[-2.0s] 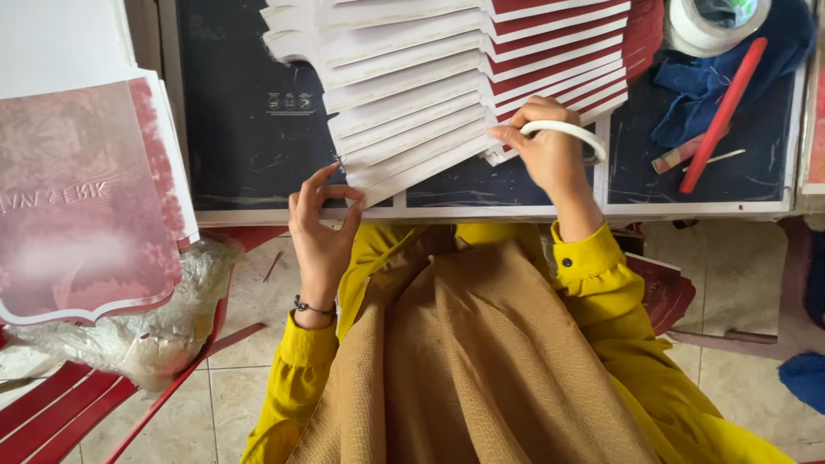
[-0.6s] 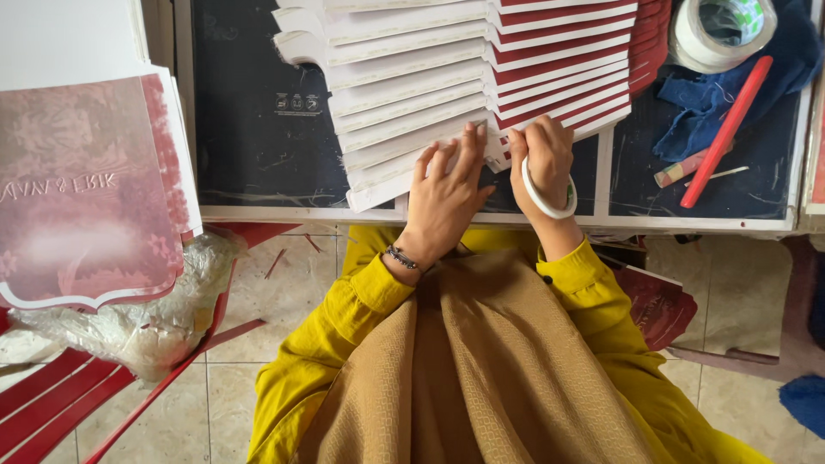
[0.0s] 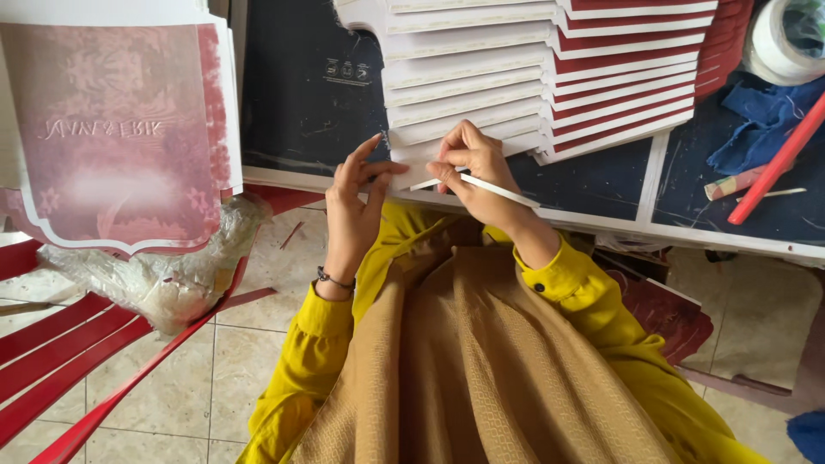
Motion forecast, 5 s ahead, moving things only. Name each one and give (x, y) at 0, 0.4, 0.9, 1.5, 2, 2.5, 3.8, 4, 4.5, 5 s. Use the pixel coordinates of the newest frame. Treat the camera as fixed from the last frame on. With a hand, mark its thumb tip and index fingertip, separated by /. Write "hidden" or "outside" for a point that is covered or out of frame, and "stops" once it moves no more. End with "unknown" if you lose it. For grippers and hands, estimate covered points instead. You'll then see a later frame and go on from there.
thin white tape roll: (499, 191) (478, 203) (620, 151) (620, 168) (609, 185) (574, 184) (629, 149) (614, 156) (612, 176) (617, 166)
left hand: (386, 175)/(381, 133) (407, 182)/(381, 130) (408, 182)/(392, 153) (518, 204)/(533, 170) (545, 183)/(541, 125) (442, 163)/(457, 130) (411, 183)/(391, 138) (408, 179)/(390, 146) (538, 193)/(552, 154) (524, 193)/(531, 155)
right hand: (429, 168)/(442, 190) (415, 168)/(441, 177) (533, 133)/(565, 138) (550, 131)/(582, 136) (575, 117)/(581, 125) (497, 157)/(502, 175) (545, 134)/(571, 138) (538, 129)/(572, 138) (548, 158)/(577, 143) (558, 123)/(569, 130)

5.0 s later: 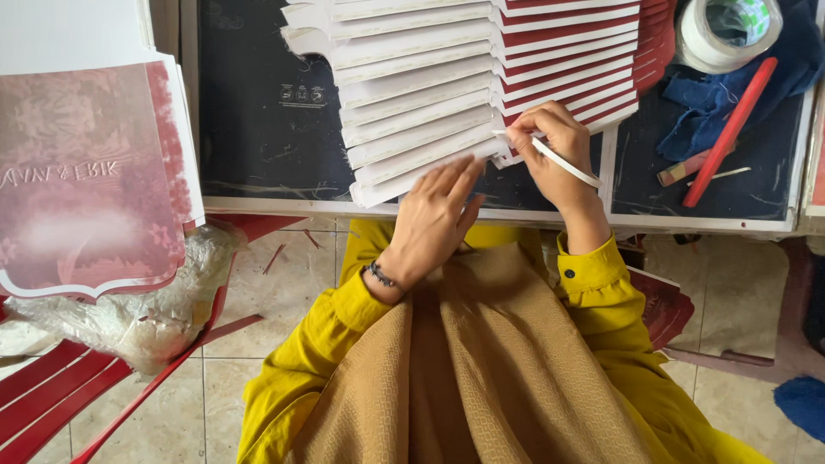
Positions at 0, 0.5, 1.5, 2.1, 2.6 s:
thin white tape roll: (565, 162) (554, 198) (446, 216) (554, 167) (570, 193)
left hand: (481, 197)/(483, 160) (495, 183)/(489, 128) (367, 199)/(338, 154) (369, 199)/(341, 179) (476, 208)/(493, 180)
right hand: (505, 127)/(516, 132) (519, 139)/(523, 157) (385, 182)/(405, 191) (480, 140)/(512, 145) (504, 157)/(526, 148)

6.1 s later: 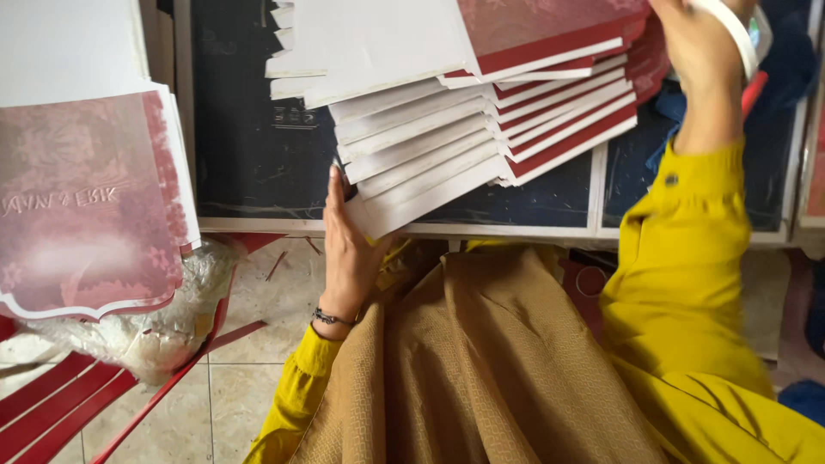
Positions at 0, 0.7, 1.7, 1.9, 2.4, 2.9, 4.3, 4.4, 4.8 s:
thin white tape roll: (730, 28) (692, 93) (529, 234) (469, 245) (433, 239) (489, 214) (556, 207) (551, 210) (571, 229)
fanned stack of red and white cards: (474, 93) (466, 92) (468, 123) (469, 112) stops
left hand: (402, 232)/(331, 173) (367, 223)/(329, 173) (353, 234)/(298, 196) (331, 230)/(298, 197) (336, 233)/(309, 193) (349, 234)/(316, 190) (482, 225)/(472, 177) (490, 224)/(474, 169) (479, 219)/(470, 170)
right hand: outside/(704, 12) (633, 57)/(651, 69) (460, 207)/(463, 226) (397, 223)/(407, 239) (361, 218)/(388, 232) (425, 201)/(443, 200) (499, 156)/(499, 166) (500, 156)/(503, 153) (534, 166)/(529, 189)

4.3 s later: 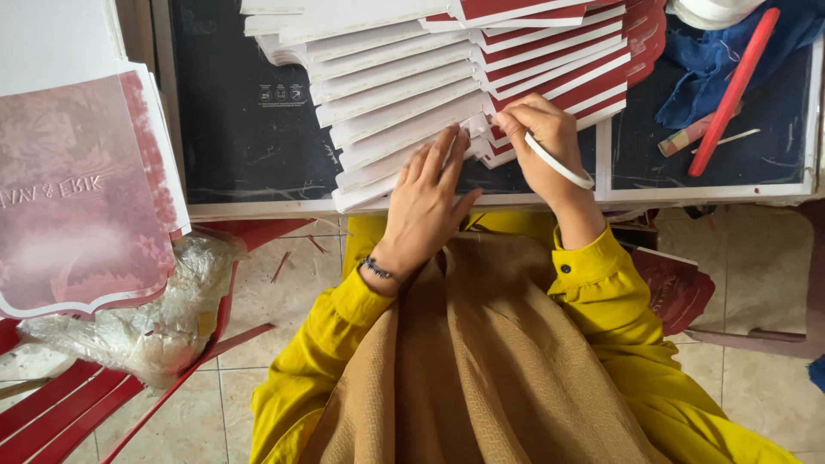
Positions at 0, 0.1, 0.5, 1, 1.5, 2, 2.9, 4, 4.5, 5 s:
thin white tape roll: (558, 164) (553, 168) (576, 183) (429, 200) (469, 190) (537, 161) (552, 167) (426, 199) (557, 136) (549, 151)
left hand: (481, 189)/(467, 137) (490, 189)/(470, 129) (479, 186)/(466, 131) (321, 200)/(301, 164) (344, 205)/(308, 160) (368, 202)/(356, 181) (483, 188)/(467, 134) (336, 202)/(309, 161) (346, 205)/(318, 161) (459, 193)/(465, 155)
right hand: (495, 113)/(496, 125) (496, 112)/(499, 111) (533, 116)/(528, 145) (356, 181)/(376, 199) (403, 174)/(425, 173) (459, 140)/(496, 138) (495, 116)/(493, 122) (354, 180)/(376, 195) (475, 140)/(493, 140) (469, 144)/(499, 138)

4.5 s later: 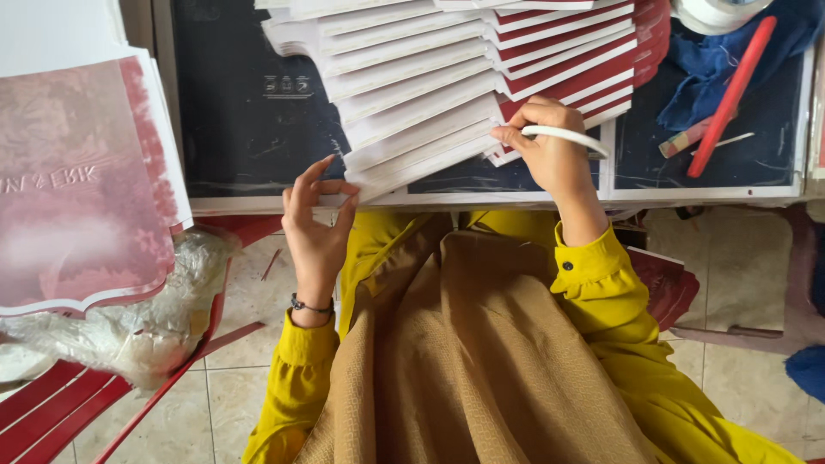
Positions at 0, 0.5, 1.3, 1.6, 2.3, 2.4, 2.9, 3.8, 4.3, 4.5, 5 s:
thin white tape roll: (566, 135) (557, 150) (555, 176) (569, 184) (431, 213) (454, 201) (557, 148) (558, 164) (570, 199) (561, 171) (435, 200)
left hand: (355, 201)/(329, 156) (468, 191)/(478, 153) (495, 183)/(484, 130) (481, 179)/(477, 132) (353, 198)/(314, 153) (356, 198)/(318, 152) (354, 194)/(336, 170) (478, 193)/(479, 154) (483, 182)/(480, 132) (441, 178)/(444, 138) (335, 201)/(316, 163)
right hand: (483, 138)/(502, 138) (477, 142)/(508, 137) (516, 116)/(523, 118) (524, 128)/(523, 154) (367, 179)/(392, 190) (391, 177)/(416, 181) (478, 134)/(507, 135) (495, 126)/(503, 129) (547, 131)/(533, 150) (489, 135)/(492, 159) (362, 180)/(386, 200)

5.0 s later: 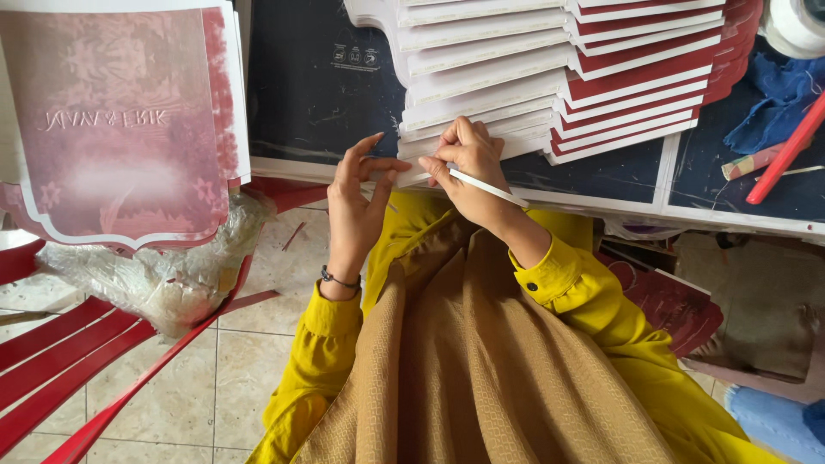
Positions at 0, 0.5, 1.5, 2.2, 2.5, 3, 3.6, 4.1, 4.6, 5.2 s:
thin white tape roll: (489, 188) (601, 159) (620, 189) (613, 185) (634, 174) (490, 195) (621, 157) (597, 179) (610, 177) (605, 196)
left hand: (392, 174)/(381, 134) (403, 178)/(388, 131) (511, 200)/(536, 171) (549, 186)/(548, 126) (525, 171)/(535, 122) (385, 176)/(384, 137) (405, 176)/(390, 134) (479, 188)/(487, 151) (513, 209)/(532, 171) (542, 185)/(547, 129)
right hand: (419, 158)/(438, 181) (523, 143)/(542, 145) (557, 143)/(579, 142) (580, 114)/(585, 119) (568, 123)/(569, 146) (419, 161)/(440, 182) (537, 137)/(560, 144) (532, 136)/(567, 140) (548, 139)/(572, 135) (578, 126)/(580, 144)

